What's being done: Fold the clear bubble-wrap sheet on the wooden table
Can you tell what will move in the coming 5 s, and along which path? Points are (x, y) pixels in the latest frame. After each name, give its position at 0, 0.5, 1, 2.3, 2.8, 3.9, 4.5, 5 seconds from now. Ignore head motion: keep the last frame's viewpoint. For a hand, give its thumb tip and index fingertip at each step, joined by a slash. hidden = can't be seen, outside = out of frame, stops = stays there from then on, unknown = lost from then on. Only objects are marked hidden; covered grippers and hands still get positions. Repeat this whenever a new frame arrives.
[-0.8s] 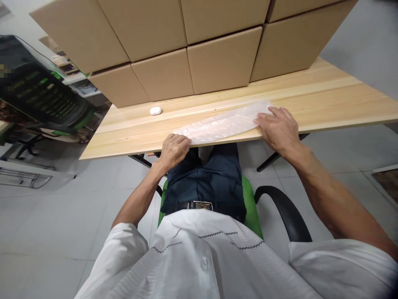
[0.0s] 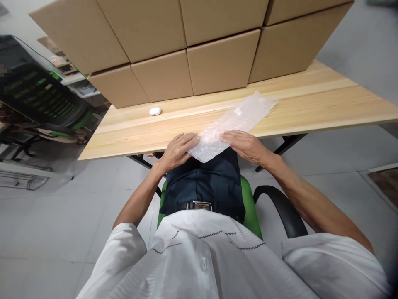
clear bubble-wrap sheet: (231, 126) (220, 132) (220, 133) (224, 131) (222, 132) (223, 128) (223, 125) (225, 121)
left hand: (192, 152)/(199, 141) (191, 160)/(201, 155) (199, 150)/(205, 144) (207, 155)/(221, 145) (210, 158)/(221, 146) (205, 152)/(216, 143) (211, 147)/(219, 142) (215, 143)/(215, 146)
right hand: (231, 144)/(217, 141) (228, 145)/(213, 141) (231, 144)/(215, 140) (230, 137)/(218, 126) (226, 118)/(226, 109) (240, 150)/(226, 133) (223, 145)/(214, 142) (227, 144)/(220, 142)

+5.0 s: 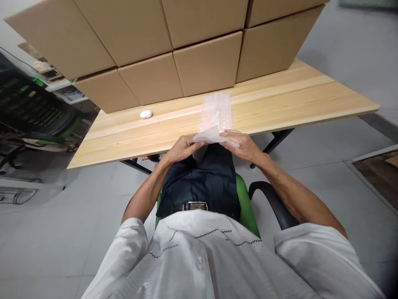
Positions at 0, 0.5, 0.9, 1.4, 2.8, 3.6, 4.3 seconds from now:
clear bubble-wrap sheet: (215, 121) (216, 118) (216, 116) (218, 113) (219, 112) stops
left hand: (206, 143)/(207, 146) (206, 133)/(206, 132) (201, 128)/(194, 109) (217, 141)/(218, 126) (215, 145)/(220, 130) (219, 148)/(218, 125) (223, 146)/(221, 122)

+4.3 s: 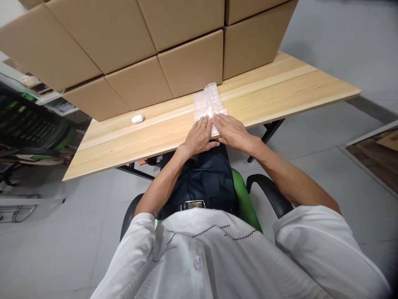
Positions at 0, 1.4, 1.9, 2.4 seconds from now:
left hand: (217, 144)/(213, 120) (198, 139)/(206, 133) (195, 115)/(196, 121) (198, 111)/(194, 106)
right hand: (219, 137)/(211, 118) (224, 139)/(212, 130) (220, 117)/(225, 121) unknown

